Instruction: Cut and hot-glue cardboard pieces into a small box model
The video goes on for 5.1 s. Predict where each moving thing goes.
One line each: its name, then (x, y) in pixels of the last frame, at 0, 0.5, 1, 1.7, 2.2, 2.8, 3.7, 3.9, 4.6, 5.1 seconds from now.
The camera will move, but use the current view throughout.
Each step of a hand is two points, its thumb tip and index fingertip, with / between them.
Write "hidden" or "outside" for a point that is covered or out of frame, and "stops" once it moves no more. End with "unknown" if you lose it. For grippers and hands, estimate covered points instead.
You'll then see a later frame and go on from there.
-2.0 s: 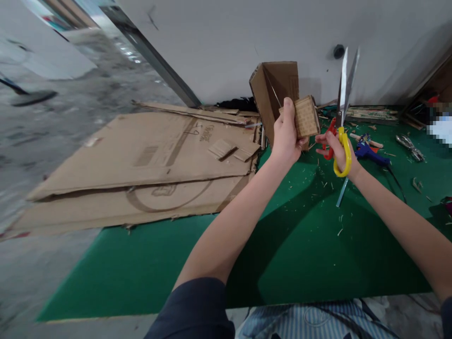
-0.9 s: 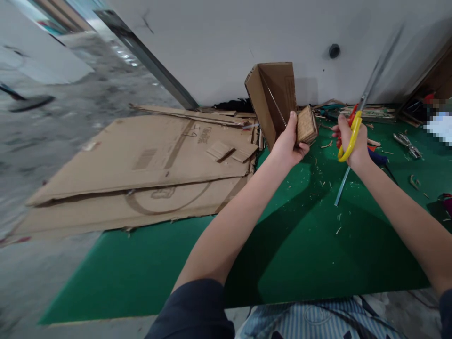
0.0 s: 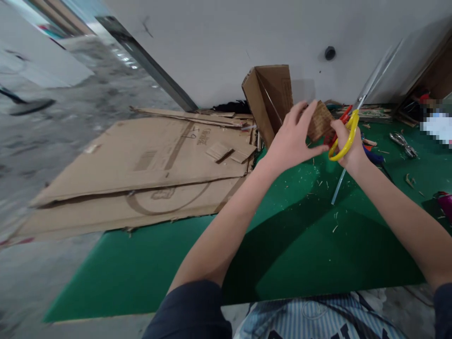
red and yellow handled scissors: (355, 112) (341, 114) (318, 139) (312, 146) (311, 147) stops
stack of small cardboard squares: (320, 122) (308, 136) (243, 85) (262, 99) (254, 99) (258, 101) (259, 104) (262, 106) (266, 107) (267, 106)
left hand: (325, 142)/(316, 105) (307, 123)/(303, 121) (240, 79)/(238, 80) (253, 90)/(256, 91) (247, 91)/(248, 96) (244, 93)/(252, 95) (248, 96)/(254, 103) (257, 101)/(257, 102) (262, 101)/(255, 97) (266, 99)/(261, 100)
right hand: (330, 119)/(327, 124) (315, 129)/(322, 133) (301, 150)/(310, 149) (301, 155)/(315, 151) (301, 157)/(313, 153) (301, 154)/(314, 151) (299, 153)/(314, 151) (299, 154)/(313, 153) (299, 157)/(309, 161) (300, 157)/(308, 165)

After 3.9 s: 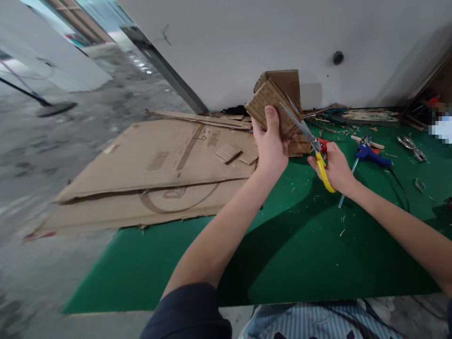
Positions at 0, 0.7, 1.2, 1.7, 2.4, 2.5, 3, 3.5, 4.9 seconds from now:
red and yellow handled scissors: (318, 151) (317, 151) (318, 152) (317, 151) (318, 151) (319, 152) (329, 143) (330, 141) (343, 143)
stack of small cardboard squares: (273, 109) (276, 110) (278, 109) (277, 108) (280, 110) (280, 110) (282, 112) (292, 118) (302, 171)
left hand: (268, 104)/(268, 105) (273, 105)/(265, 100) (278, 103)/(272, 104) (276, 101)/(268, 101) (280, 102)/(274, 103) (283, 104)/(276, 104) (281, 101)/(277, 105) (285, 108)/(280, 98) (311, 189)/(318, 154)
right hand: (307, 156)/(320, 155) (307, 159)/(317, 163) (308, 159)/(316, 167) (307, 160)/(313, 166) (307, 157)/(320, 168) (309, 156)/(322, 169) (316, 147)/(327, 165) (316, 150)/(324, 163) (319, 153)/(328, 159)

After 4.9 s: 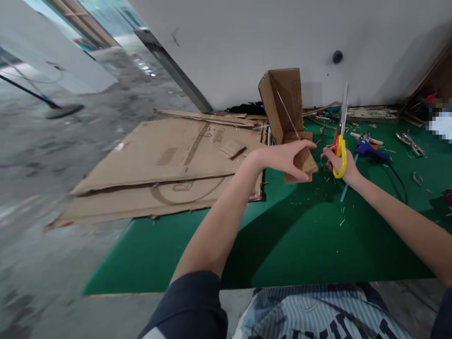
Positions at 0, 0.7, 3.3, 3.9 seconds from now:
small folded cardboard scrap: (233, 149) (233, 149) (233, 149) (241, 130)
left hand: (311, 181)/(317, 148) (301, 187)/(307, 158) unknown
right hand: (319, 148)/(327, 154) (325, 141)/(327, 150) (323, 144)/(326, 149) (323, 144)/(326, 150)

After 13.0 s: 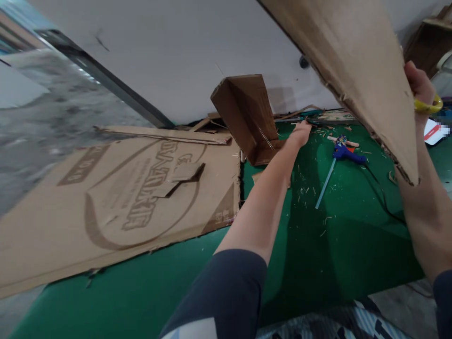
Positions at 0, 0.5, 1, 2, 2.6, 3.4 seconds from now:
red and yellow handled scissors: hidden (407, 98) (367, 124) (329, 117) (302, 139) (299, 147)
large cardboard sheet with barcode print: hidden (298, 50) (218, 27) (107, 26) (44, 30) (121, 47)

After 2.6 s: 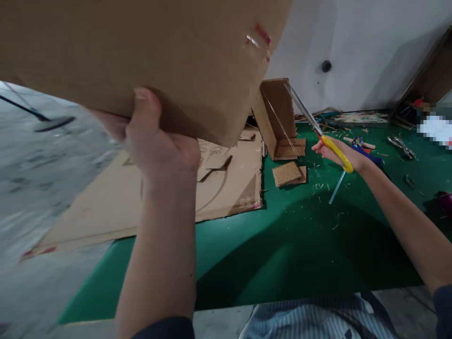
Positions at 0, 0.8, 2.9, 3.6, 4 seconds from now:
red and yellow handled scissors: (321, 136) (317, 143) (323, 148) (328, 146) (324, 148)
large cardboard sheet with barcode print: (148, 47) (190, 57) (257, 74) (275, 63) (268, 67)
left hand: (148, 107)/(72, 73) (133, 128)/(39, 50) (218, 134)/(194, 96) (254, 118)/(228, 95) (244, 118)/(220, 91)
right hand: (317, 150)/(319, 152) (310, 158)/(310, 154) (312, 160)/(312, 161) (316, 151)/(323, 166) (313, 155)/(322, 170)

